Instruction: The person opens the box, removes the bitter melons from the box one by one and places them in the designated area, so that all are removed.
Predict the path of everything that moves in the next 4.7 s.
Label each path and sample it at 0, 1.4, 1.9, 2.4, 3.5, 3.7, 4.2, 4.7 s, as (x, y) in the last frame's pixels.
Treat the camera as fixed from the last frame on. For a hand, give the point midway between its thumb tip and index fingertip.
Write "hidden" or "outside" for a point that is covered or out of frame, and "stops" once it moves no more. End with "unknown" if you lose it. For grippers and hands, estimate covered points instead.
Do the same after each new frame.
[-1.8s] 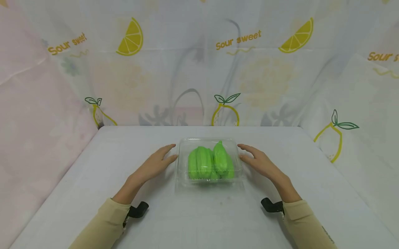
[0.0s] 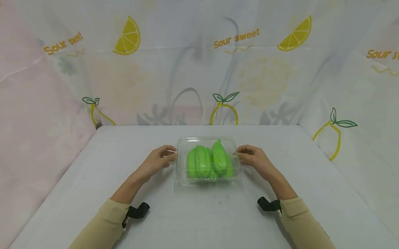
left hand: (172, 153) (173, 161) stops
right hand: (234, 153) (236, 160) (233, 160) (233, 160) (233, 162) stops

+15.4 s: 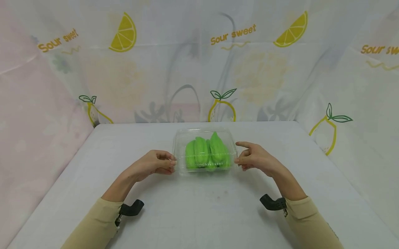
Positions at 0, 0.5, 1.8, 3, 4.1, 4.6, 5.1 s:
right hand: (233, 151) (233, 151) (234, 150) (235, 150) (237, 131) (235, 126) (233, 127)

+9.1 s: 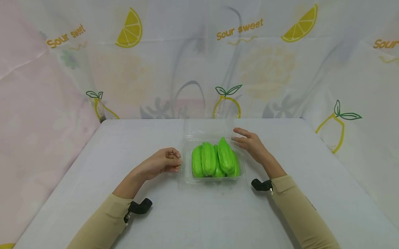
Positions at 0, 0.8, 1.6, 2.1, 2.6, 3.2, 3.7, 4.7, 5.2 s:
green bitter melon: (226, 156) (226, 156) (226, 156) (226, 156) (226, 156) (226, 157) (227, 150) (243, 132) (247, 136)
right hand: (232, 133) (231, 136) (237, 132) (228, 138) (220, 148) (217, 158) (223, 151) (239, 134) (244, 138)

